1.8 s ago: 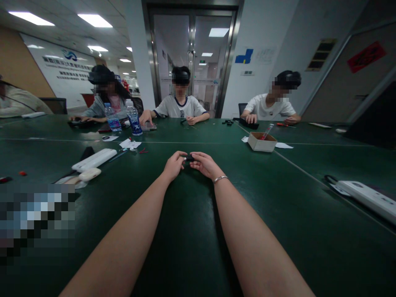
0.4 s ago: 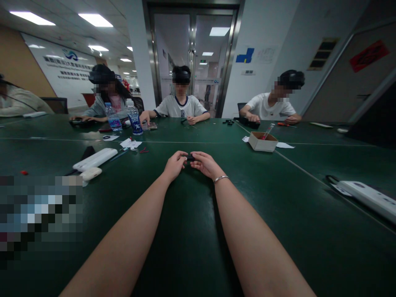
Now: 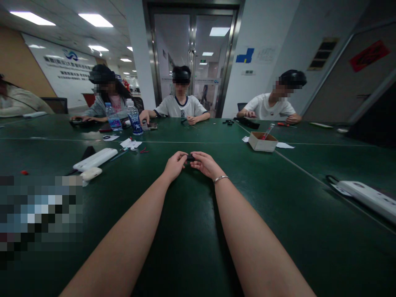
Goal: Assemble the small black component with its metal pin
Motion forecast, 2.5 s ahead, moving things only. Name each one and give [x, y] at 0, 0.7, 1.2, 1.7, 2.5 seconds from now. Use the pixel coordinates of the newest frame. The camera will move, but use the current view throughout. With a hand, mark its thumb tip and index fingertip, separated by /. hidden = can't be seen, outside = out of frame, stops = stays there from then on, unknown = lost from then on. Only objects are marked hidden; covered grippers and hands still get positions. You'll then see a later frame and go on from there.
right hand: [192, 155]/[192, 153] [192, 155]/[192, 153] [193, 155]/[192, 153] [192, 155]/[192, 153] [182, 167]/[185, 165]

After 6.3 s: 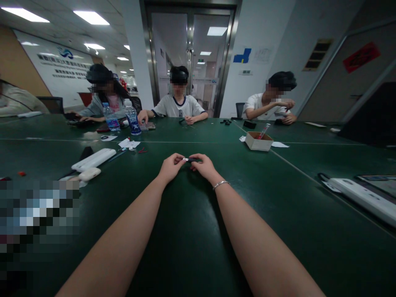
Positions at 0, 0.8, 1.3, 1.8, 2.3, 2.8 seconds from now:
left hand: [186, 160]/[185, 159] [185, 157]/[183, 163] [184, 156]/[181, 166] [184, 156]/[181, 167] [186, 162]/[186, 160] [184, 160]/[184, 165]

